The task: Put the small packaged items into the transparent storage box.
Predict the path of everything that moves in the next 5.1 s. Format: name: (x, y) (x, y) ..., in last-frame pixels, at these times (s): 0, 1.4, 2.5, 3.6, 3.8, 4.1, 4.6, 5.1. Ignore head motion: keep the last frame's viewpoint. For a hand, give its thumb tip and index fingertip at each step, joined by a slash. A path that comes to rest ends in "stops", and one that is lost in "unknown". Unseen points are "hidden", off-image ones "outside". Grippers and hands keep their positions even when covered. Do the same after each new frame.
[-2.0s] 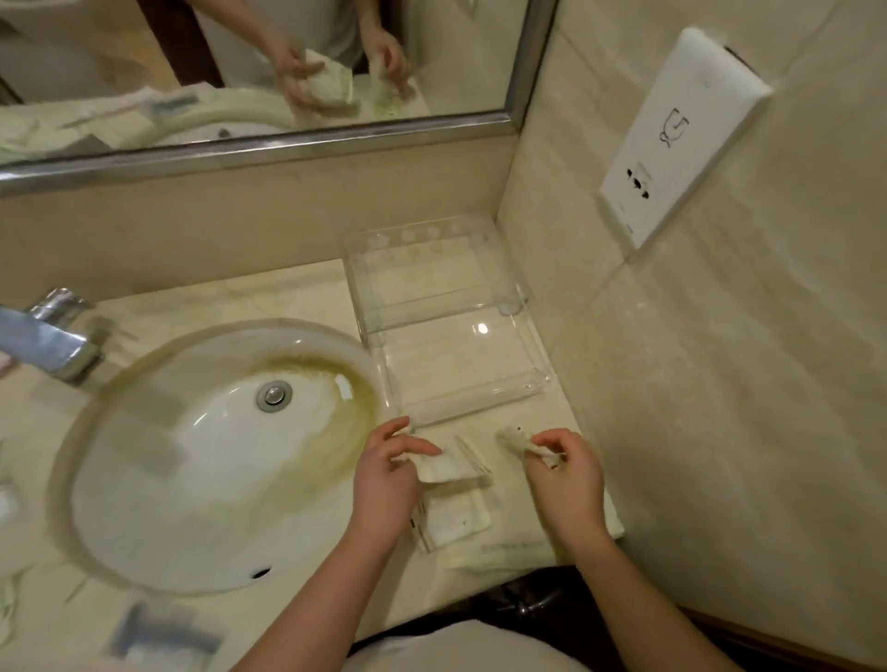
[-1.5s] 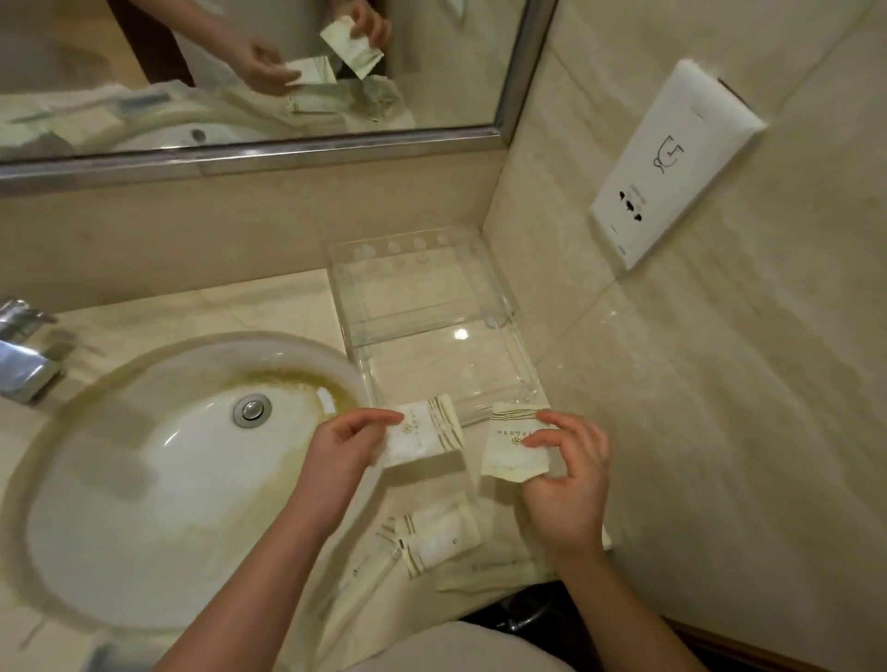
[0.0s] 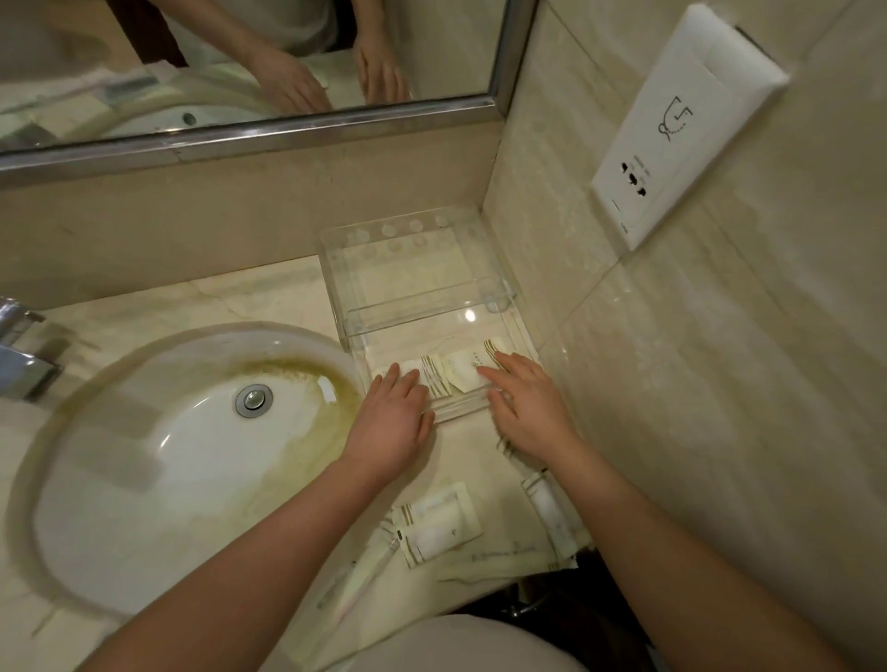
small square cream sachet: (437, 524) (439, 475) (399, 399) (407, 352) (400, 348) (400, 339) stops
small square cream sachet: (549, 502) (542, 454) (515, 411) (499, 327) (480, 333) (471, 326) stops
left hand: (430, 408)/(425, 386) (430, 480)/(458, 485) (386, 402)/(389, 397) (372, 343)/(374, 355) (365, 343)/(367, 351) (391, 365)/(369, 334) (451, 403)/(433, 372) (446, 393)/(421, 354)
right hand: (493, 390)/(481, 367) (530, 474)/(536, 476) (508, 439)/(518, 423) (515, 307)/(506, 321) (496, 322)/(493, 326) (482, 334)/(481, 331) (480, 377)/(479, 346) (467, 374)/(475, 330)

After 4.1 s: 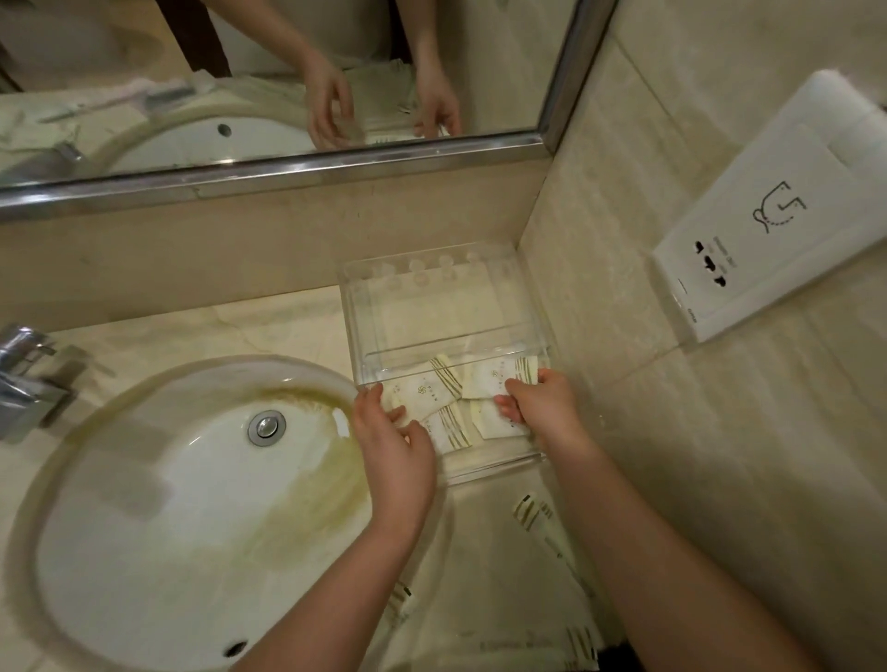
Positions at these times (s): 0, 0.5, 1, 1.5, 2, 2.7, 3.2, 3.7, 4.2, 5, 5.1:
small square cream sachet: (443, 430) (447, 431) (450, 430) (452, 431) (449, 431) (425, 434) stops
small square cream sachet: (499, 418) (497, 417) (490, 420) (486, 417) (480, 418) (495, 420) stops
long narrow cream packet: (394, 612) (394, 612) (394, 612) (394, 612) (394, 612) (394, 612) (378, 671) outside (321, 612) (377, 467) (395, 467)
long narrow cream packet: (549, 538) (549, 538) (549, 538) (549, 538) (549, 538) (554, 546) (536, 549) (495, 627) (467, 605) (509, 531) (518, 519)
left hand: (408, 423)/(386, 385) (469, 466)/(452, 426) (465, 455)/(442, 405) (469, 474)/(453, 419) (464, 448)/(442, 396) (391, 561)/(399, 530) (369, 655)/(361, 633) (343, 666)/outside (317, 582)/(342, 561) (393, 474)/(386, 470) (398, 469)/(394, 463)
right hand: (509, 387)/(509, 384) (504, 435)/(505, 399) (489, 431)/(501, 381) (479, 413)/(501, 360) (476, 415)/(489, 365) (553, 560)/(572, 518) (541, 544)/(529, 541) (482, 597)/(475, 618) (479, 567)/(463, 584) (524, 509)/(508, 506) (535, 503)/(515, 501)

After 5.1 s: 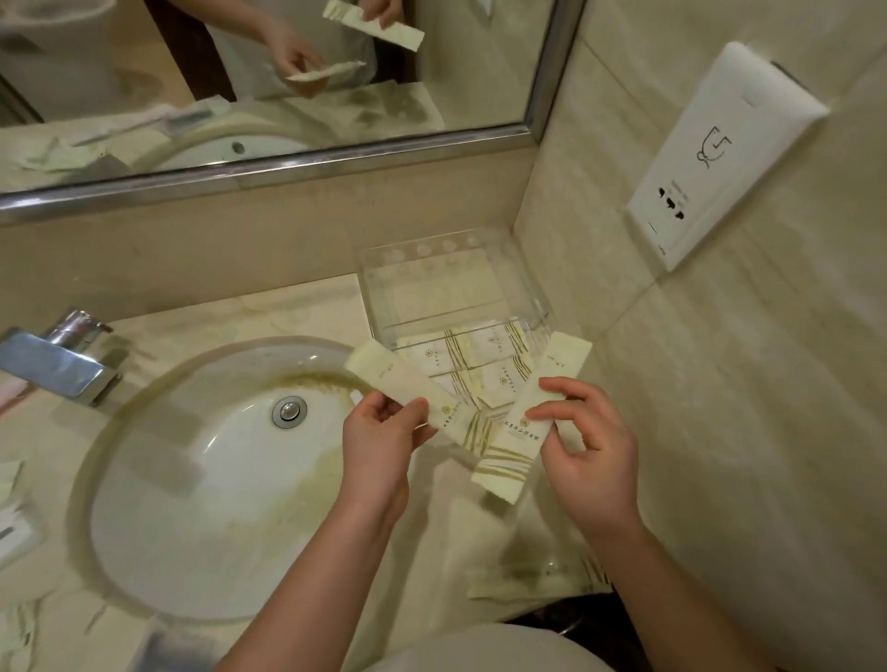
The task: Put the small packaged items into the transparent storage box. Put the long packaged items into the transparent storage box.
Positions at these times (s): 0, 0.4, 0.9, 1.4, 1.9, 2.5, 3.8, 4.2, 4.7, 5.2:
long narrow cream packet: (423, 399) (469, 381) (462, 394) (442, 406) hidden hidden hidden hidden hidden hidden
long narrow cream packet: (532, 417) (556, 404) (486, 364) (460, 393) (463, 404) (467, 403) (467, 403) (467, 403) hidden hidden
long cream comb packet: (534, 578) (534, 578) (534, 578) (534, 578) (534, 578) (495, 578) (493, 412) (558, 343) (452, 410) (471, 408)
razor in translucent wrapper: (177, 648) (177, 648) (177, 648) (177, 648) (177, 648) (177, 648) (305, 549) (386, 468) (335, 419) (456, 375)
left hand: (424, 407)/(419, 405) (471, 395)/(471, 394) (475, 414)/(478, 412) (461, 445)/(468, 435) (455, 455)/(460, 447) (399, 578)/(405, 575) (321, 567)/(310, 603) (387, 492)/(371, 504) (326, 443)/(329, 429) (439, 387)/(438, 372)
right hand: (545, 422)/(528, 412) (553, 398)/(570, 354) (500, 360)/(480, 358) (464, 388)/(453, 390) (476, 398)/(473, 388) (484, 592)/(483, 573) (517, 458)/(525, 438) (544, 309)/(540, 317) (436, 406)/(425, 407) (489, 355)/(484, 358)

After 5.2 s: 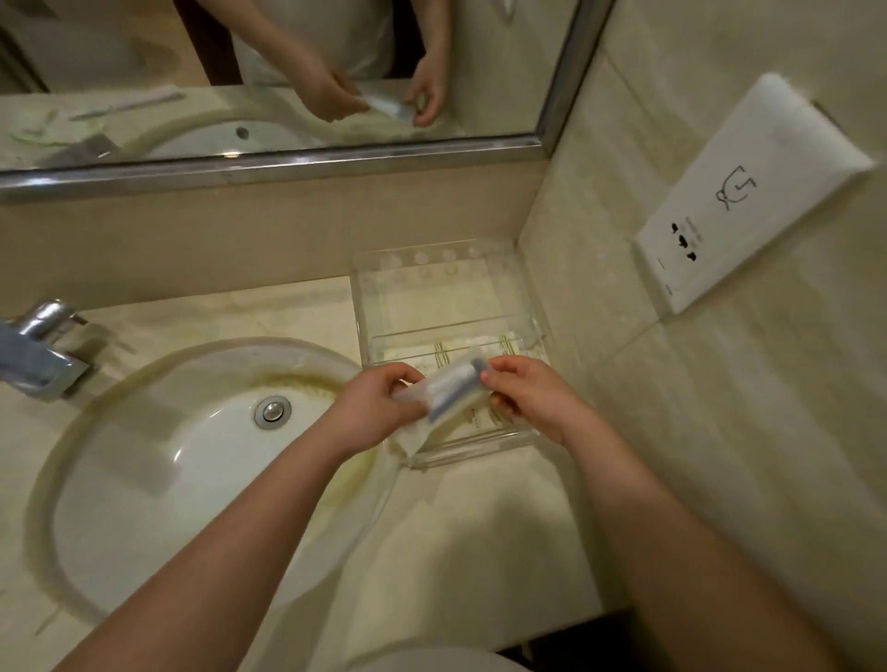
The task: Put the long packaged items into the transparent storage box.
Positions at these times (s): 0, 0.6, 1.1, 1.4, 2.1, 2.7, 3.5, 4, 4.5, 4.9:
razor in translucent wrapper: (441, 399) (456, 387) (463, 388) (452, 397) hidden hidden (463, 383) stops
pink wrapped toothbrush: outside outside outside outside outside outside outside (130, 452) (315, 433) (344, 414)
white and pale pink wrapped toothbrush: outside outside outside outside outside outside outside (179, 494) (434, 482) (447, 507)
left hand: (422, 409)/(423, 393) (407, 391)/(403, 379) (472, 434)/(449, 380) (418, 452)/(401, 394) outside outside outside (16, 555)/(50, 519) (289, 521)/(321, 480) (357, 491)/(358, 462)
right hand: (479, 377)/(474, 379) (491, 370)/(503, 386) (484, 406)/(475, 366) (445, 406)/(440, 375) outside outside outside (179, 525)/(168, 507) (447, 509)/(425, 490) (467, 519)/(446, 514)

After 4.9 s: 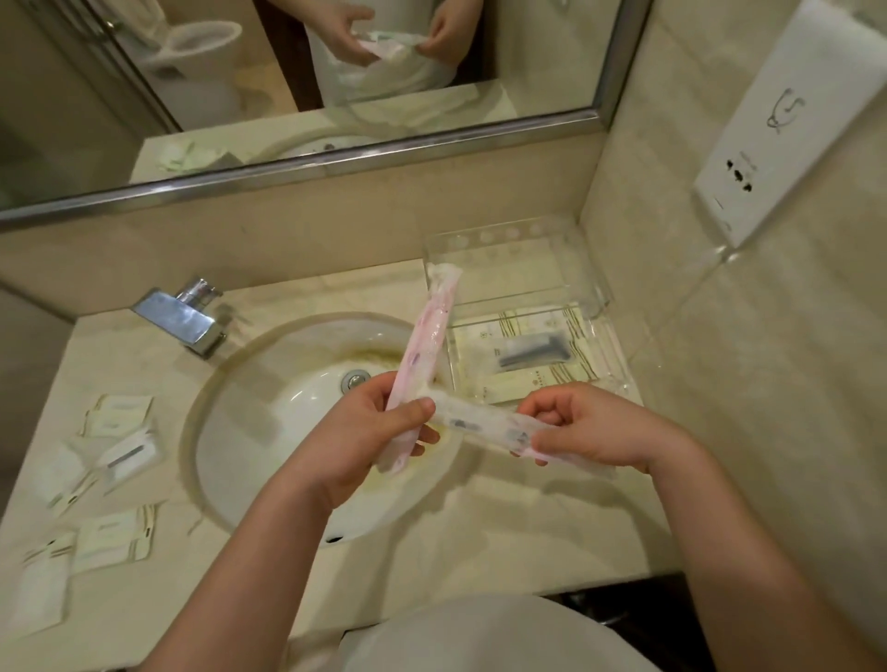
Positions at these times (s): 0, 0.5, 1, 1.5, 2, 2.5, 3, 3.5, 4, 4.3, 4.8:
pink wrapped toothbrush: (420, 366) (365, 372) (400, 373) (423, 366) (460, 403) (457, 402) (480, 370) (523, 332) (528, 343) (532, 330) (513, 319)
white and pale pink wrapped toothbrush: (513, 431) (472, 379) (494, 368) (502, 365) (516, 318) (522, 315) (588, 307) (547, 355) (539, 347) (547, 333) (534, 317)
left hand: (435, 409)/(435, 391) (396, 404)/(392, 391) (427, 407)/(424, 393) (418, 383)/(437, 386) (446, 418)/(450, 418) (418, 419)/(450, 419) (466, 379)/(478, 384) (489, 340)/(497, 350) (506, 346)/(517, 346) (491, 330)/(499, 320) (471, 380)/(475, 345)
right hand: (531, 444)/(512, 436) (542, 360)/(537, 360) (493, 380)/(486, 379) (516, 367)/(511, 367) (521, 327)/(503, 334) (527, 316)/(510, 325) (588, 310)/(570, 315) (540, 366)/(539, 359) (531, 358)/(525, 353) (544, 352)/(534, 352) (532, 330)/(530, 333)

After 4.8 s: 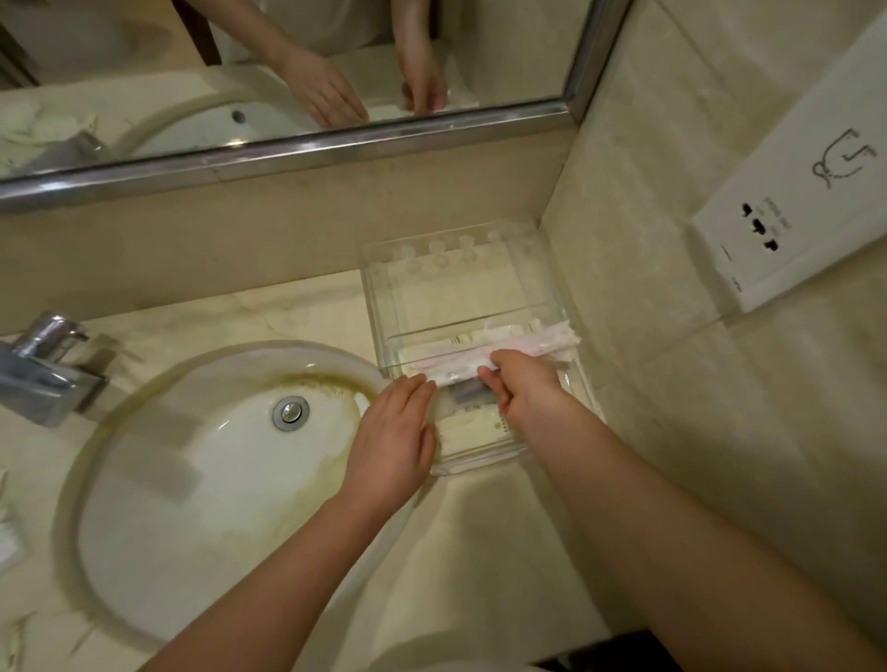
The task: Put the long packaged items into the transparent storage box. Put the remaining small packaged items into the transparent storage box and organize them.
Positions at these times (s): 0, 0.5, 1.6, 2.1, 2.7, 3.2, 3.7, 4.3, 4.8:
white and pale pink wrapped toothbrush: (496, 359) (508, 372) (493, 360) (482, 367) (481, 362) (483, 363) (480, 368) (413, 414) hidden
left hand: (424, 431)/(427, 386) (430, 413)/(441, 384) (474, 430)/(461, 380) (501, 439)/(481, 387) (485, 428)/(464, 374) (478, 390)/(434, 348) (480, 415)/(456, 364) (88, 604)/(76, 554) outside
right hand: (492, 362)/(489, 363) (507, 381)/(502, 380) (524, 359)/(522, 375) (530, 365)/(524, 382) (530, 360)/(528, 375) (528, 360)/(531, 382) (492, 401)/(497, 357) (180, 524)/(181, 474) outside

